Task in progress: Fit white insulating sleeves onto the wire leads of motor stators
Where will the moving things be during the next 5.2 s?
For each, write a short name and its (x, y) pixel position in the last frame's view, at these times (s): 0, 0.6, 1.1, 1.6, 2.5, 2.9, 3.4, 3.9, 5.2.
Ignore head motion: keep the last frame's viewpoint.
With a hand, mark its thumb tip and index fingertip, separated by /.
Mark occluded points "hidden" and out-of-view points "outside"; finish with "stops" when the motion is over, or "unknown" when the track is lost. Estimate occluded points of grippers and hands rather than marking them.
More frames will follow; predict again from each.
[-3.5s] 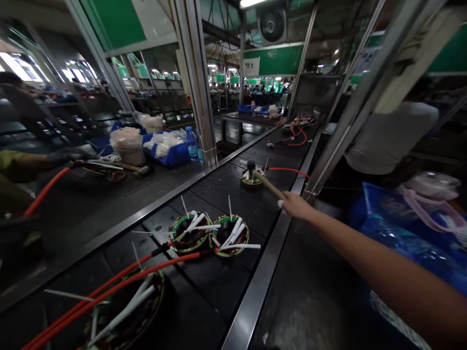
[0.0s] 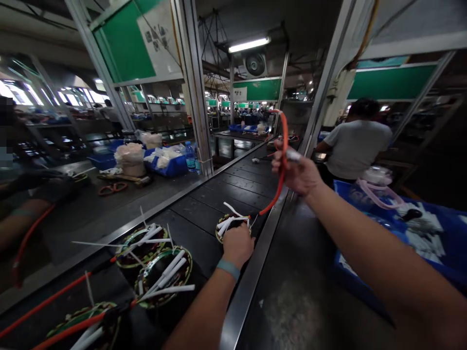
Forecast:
motor stator with orange cable: (232, 227) outside outside outside hidden outside outside outside outside
left hand: (254, 238)/(245, 231) (291, 337)/(280, 312) unknown

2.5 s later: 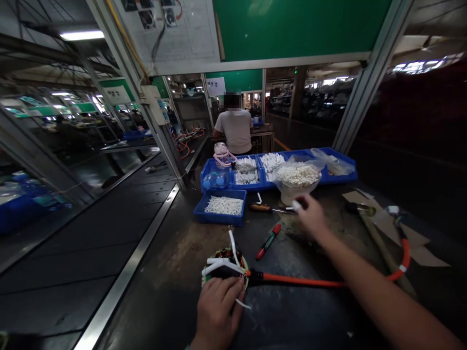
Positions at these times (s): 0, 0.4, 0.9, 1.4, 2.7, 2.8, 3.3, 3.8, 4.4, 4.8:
white cable tie: hidden hidden (268, 328) (268, 322) (268, 321) (259, 308) (248, 294) (250, 291) (245, 313) (247, 295)
left hand: (240, 292)/(247, 282) (239, 293)/(246, 285) (230, 310)/(235, 288) (231, 302)/(235, 286) (236, 305)/(236, 297) (241, 300)/(238, 295) (238, 286)/(248, 280) (245, 288)/(249, 282) (250, 300)/(253, 290) (248, 297)/(249, 288)
right hand: (293, 205)/(288, 202) (309, 178)/(308, 176) outside outside outside (296, 347)/(284, 345) (254, 302)/(258, 290) (252, 301)/(257, 290) (252, 305)/(258, 294) (250, 305)/(258, 297)

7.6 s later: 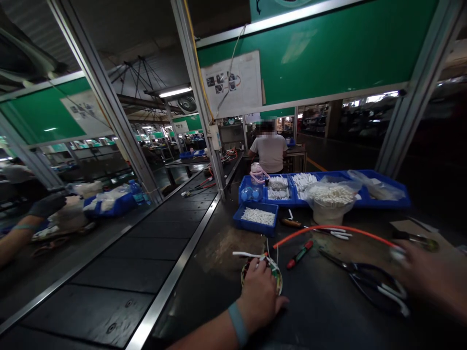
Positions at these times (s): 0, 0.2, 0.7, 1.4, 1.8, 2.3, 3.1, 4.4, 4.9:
motor stator with orange cable: (262, 277) (263, 281) (256, 276) (257, 277) (257, 279) (255, 277) (255, 284) stops
left hand: (287, 308)/(271, 287) (275, 320)/(271, 288) (266, 309)/(263, 279) (261, 303)/(258, 284) (261, 306)/(257, 287) (254, 288)/(259, 254) (255, 313)/(250, 298) (243, 312)/(249, 287) (245, 312)/(248, 279)

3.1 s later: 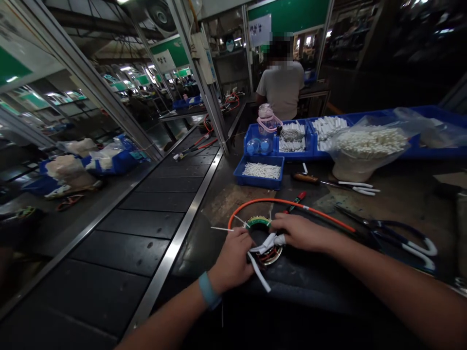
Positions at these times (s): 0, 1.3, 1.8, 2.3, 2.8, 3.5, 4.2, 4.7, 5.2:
white insulating sleeve: (304, 168) (304, 168) (304, 168) (304, 168) (304, 166) (309, 255) (279, 254) (278, 248) (273, 257)
left hand: (262, 266)/(257, 254) (250, 265)/(257, 245) (252, 265)/(256, 238) (255, 268)/(261, 241) (257, 263)/(264, 240) (260, 266)/(262, 240) (257, 267)/(263, 240) (260, 259)/(263, 243) (258, 262)/(262, 241)
right hand: (279, 239)/(272, 237) (277, 284)/(261, 274) (275, 283)/(259, 268) (275, 252)/(264, 249) (293, 179)/(292, 176) (321, 255)/(314, 247) (274, 274)/(256, 264) (278, 261)/(273, 249) (292, 285)/(276, 273)

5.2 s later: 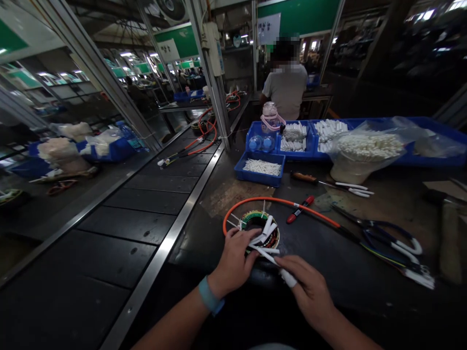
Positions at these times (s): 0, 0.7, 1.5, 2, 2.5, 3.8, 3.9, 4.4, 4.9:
left hand: (256, 253)/(261, 233) (253, 245)/(258, 229) (261, 238)/(263, 234) (263, 246)/(269, 236) (271, 256)/(266, 236) (271, 253)/(267, 238) (271, 255)/(268, 239) (271, 253)/(268, 243) unknown
right hand: (288, 275)/(274, 263) (278, 255)/(268, 252) (286, 256)/(269, 250) (277, 240)/(266, 235) (276, 237)/(271, 238) (269, 237)/(271, 235) (270, 238)/(271, 236) (269, 246)/(270, 243) (386, 156)/(385, 147)

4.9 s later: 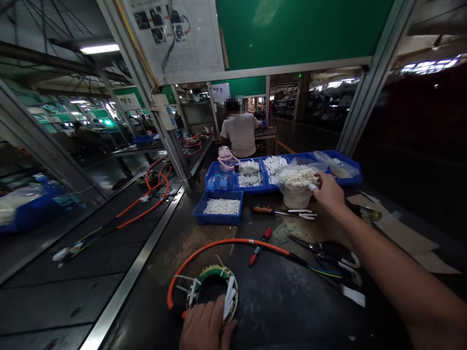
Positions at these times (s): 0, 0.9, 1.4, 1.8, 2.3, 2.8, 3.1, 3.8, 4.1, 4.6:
white cable tie: hidden (261, 347) (264, 349) (241, 324) (240, 310) (232, 308) (223, 292) (217, 301) (219, 288) (216, 288)
right hand: (313, 187)/(310, 180) outside outside (253, 334)/(245, 332) (241, 322)/(248, 308) (237, 327)/(243, 325) (224, 291)/(232, 291) (220, 293)/(223, 298) (245, 262)/(239, 255) (310, 187)/(307, 185)

